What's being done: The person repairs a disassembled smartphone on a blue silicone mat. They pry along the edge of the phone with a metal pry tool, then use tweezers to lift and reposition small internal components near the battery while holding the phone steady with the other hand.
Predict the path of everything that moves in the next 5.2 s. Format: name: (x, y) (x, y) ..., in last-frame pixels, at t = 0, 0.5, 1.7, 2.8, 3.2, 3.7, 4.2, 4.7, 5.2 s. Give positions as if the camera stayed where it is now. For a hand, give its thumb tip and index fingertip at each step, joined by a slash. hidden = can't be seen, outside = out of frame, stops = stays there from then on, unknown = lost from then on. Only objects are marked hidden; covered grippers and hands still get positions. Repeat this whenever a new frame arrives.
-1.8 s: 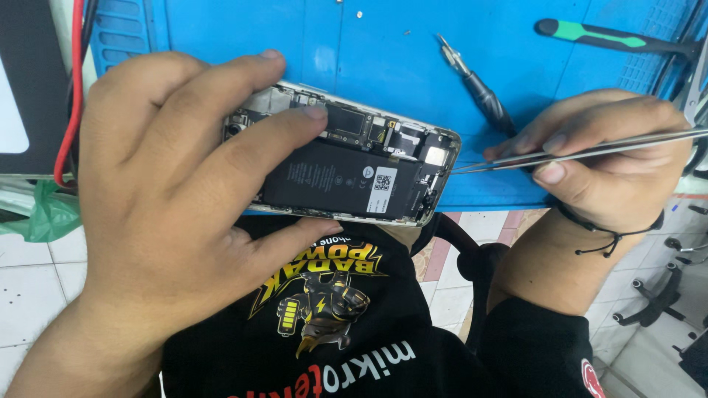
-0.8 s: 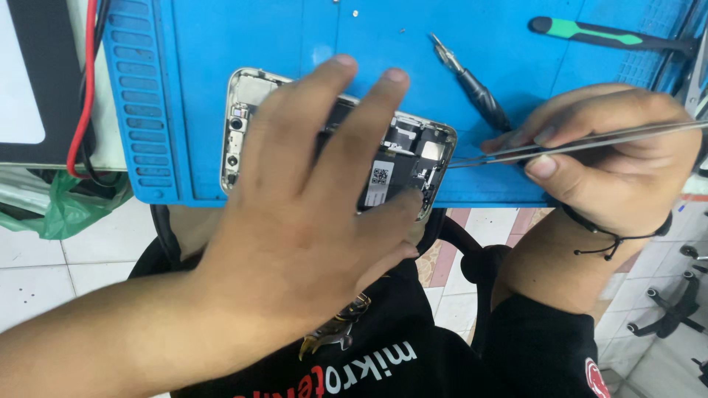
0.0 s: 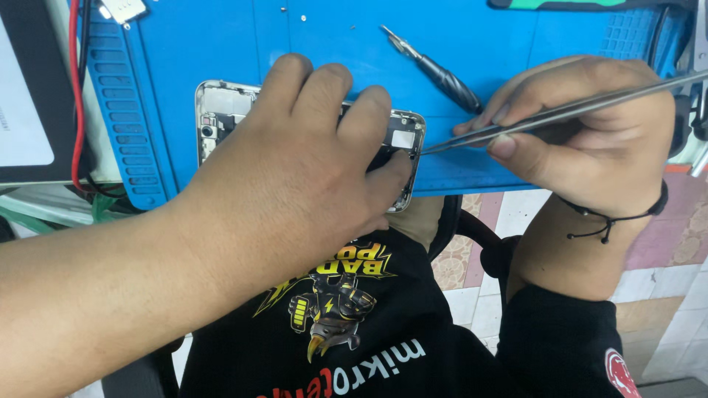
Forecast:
opened smartphone: (308, 148) (320, 149) (331, 151) (313, 154) (312, 152) stops
metal tweezers: (575, 109) (559, 115) (585, 87) (558, 76) (557, 84) (551, 94) (540, 101) (543, 99) (545, 108)
left hand: (370, 202)/(392, 151) (410, 178)/(440, 96) (428, 161)/(447, 86) (392, 228)/(394, 153) (394, 228)/(397, 151) (400, 224)/(397, 147) (387, 189)/(388, 143) (381, 189)/(384, 136) (381, 190)/(377, 139)
right hand: (497, 139)/(514, 116) (516, 123)/(547, 108) (509, 108)/(540, 87) (476, 117)/(495, 92) (483, 123)/(497, 95) (490, 129)/(507, 95) (495, 128)/(508, 100) (492, 134)/(507, 93) (491, 137)/(509, 97)

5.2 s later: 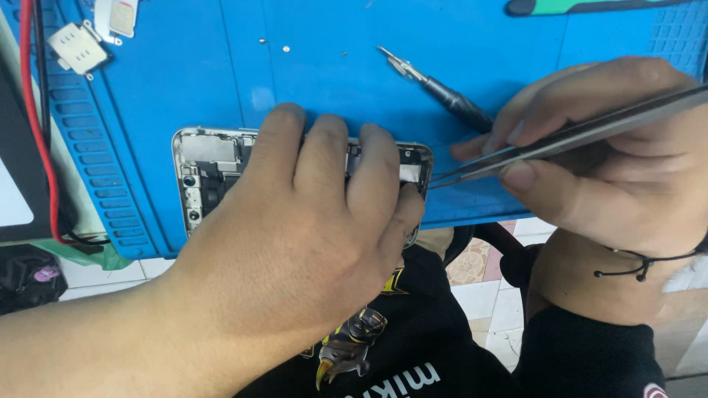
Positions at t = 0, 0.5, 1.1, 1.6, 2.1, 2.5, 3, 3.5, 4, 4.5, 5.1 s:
opened smartphone: (302, 188) (302, 190) (302, 191) (301, 188) (290, 187) (285, 188) (280, 186) (277, 185) (277, 184) (269, 184) (264, 197)
metal tweezers: (581, 135) (583, 134) (581, 132) (594, 279) (589, 281) (591, 280) (585, 301) (582, 308) (580, 302) (608, 256) (661, 188)
left hand: (385, 231)/(379, 175) (391, 262)/(395, 174) (384, 245)/(401, 174) (357, 274)/(377, 188) (314, 273)/(230, 147) (310, 262)/(221, 138) (308, 268)/(222, 139) (312, 276)/(228, 140) (310, 274)/(227, 144) (308, 272)/(225, 154) (293, 260)/(236, 129)
right hand: (513, 166)/(536, 123) (508, 167)/(540, 126) (508, 168)/(534, 125) (514, 251)/(560, 226) (496, 240)/(556, 223) (493, 232)/(552, 216) (481, 238)/(544, 224) (481, 242)/(547, 226) (470, 236)/(535, 227) (538, 226)/(612, 218) (568, 168)/(606, 177)

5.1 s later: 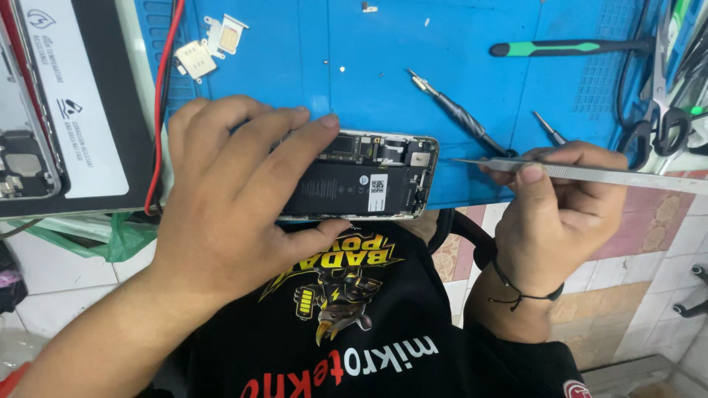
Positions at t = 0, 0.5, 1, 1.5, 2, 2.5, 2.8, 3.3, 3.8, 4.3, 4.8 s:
opened smartphone: (330, 175) (329, 168) (331, 162) (332, 162) (320, 159) (324, 150) (336, 156) (340, 155) stops
metal tweezers: (586, 175) (554, 198) (511, 203) (514, 197) (567, 121) (545, 71) (551, 59) (545, 63) stops
left hand: (338, 226)/(328, 124) (339, 212)/(308, 118) (344, 210)/(309, 124) (343, 213)/(311, 123) (337, 219)/(303, 109) (369, 249)/(340, 163) (406, 242)/(398, 183) (415, 218)/(401, 179) (415, 222)/(402, 177) (417, 228)/(401, 180) (417, 238)/(403, 184)
right hand: (531, 162)/(554, 169) (502, 183)/(537, 183) (475, 190)/(509, 191) (481, 182)/(514, 183) (528, 133)/(554, 112) (507, 114)/(505, 99) (509, 111)/(508, 99) (499, 105)/(498, 89) (502, 107)/(499, 91) (501, 106)/(498, 93) (503, 110)/(502, 97)

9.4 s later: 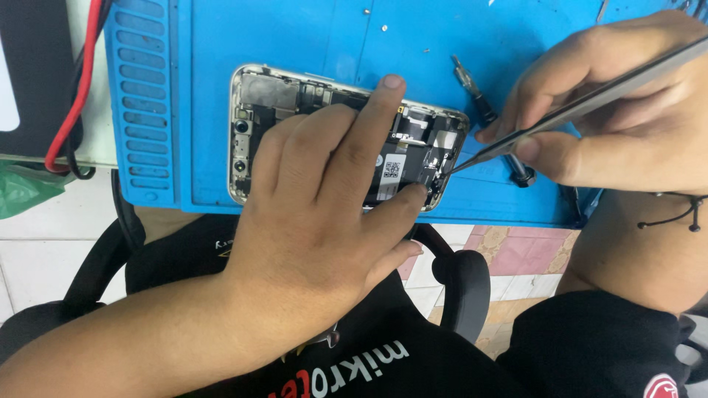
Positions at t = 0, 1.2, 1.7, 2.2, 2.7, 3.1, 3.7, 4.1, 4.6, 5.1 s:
metal tweezers: (589, 102) (584, 86) (588, 147) (592, 139) (585, 139) (591, 142) (627, 87) (623, 91) (626, 98) (621, 103)
left hand: (416, 275)/(412, 203) outside outside outside outside outside (439, 292)/(441, 205) (429, 258)/(450, 190) (429, 268)/(451, 191) (425, 271)/(450, 193)
right hand: (524, 134)/(533, 121) (546, 106)/(582, 93) (523, 101)/(560, 120) (524, 96)/(559, 113) (527, 94)/(557, 114) (517, 99)/(558, 111) (582, 104)/(604, 80) (550, 123)/(570, 98) (550, 132)/(570, 108) (550, 140)/(564, 118)

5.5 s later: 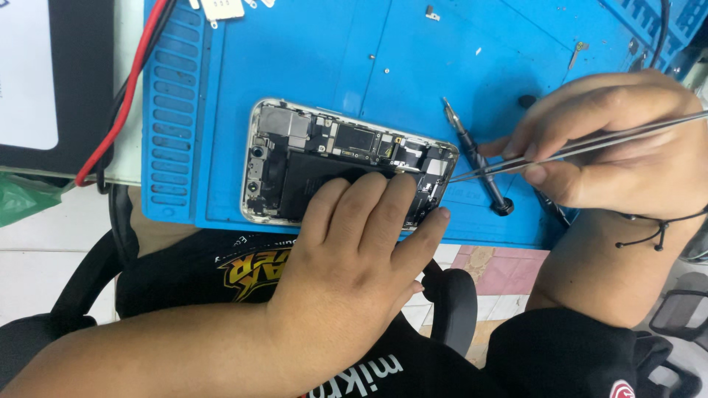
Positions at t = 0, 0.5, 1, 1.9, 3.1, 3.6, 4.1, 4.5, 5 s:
opened smartphone: (347, 167) (346, 167) (345, 167) (321, 169) (306, 170) stops
metal tweezers: (589, 146) (590, 146) (590, 151) (603, 145) (574, 141) (567, 140) (529, 126) (532, 131) (533, 141)
left hand: (417, 296)/(441, 213) (417, 301)/(441, 216) (419, 296)/(437, 205) (372, 236)/(376, 190) (345, 227)/(403, 175) (356, 230)/(406, 174) (360, 225)/(406, 175) (368, 262)/(407, 179) (370, 266)/(410, 182)
right hand: (530, 172)/(541, 155) (530, 171)/(540, 157) (526, 169)/(539, 158) (509, 174)/(517, 155) (495, 172)/(509, 154) (487, 175)/(501, 154) (466, 164)/(481, 145) (466, 170)/(478, 145) (464, 175)/(479, 144)

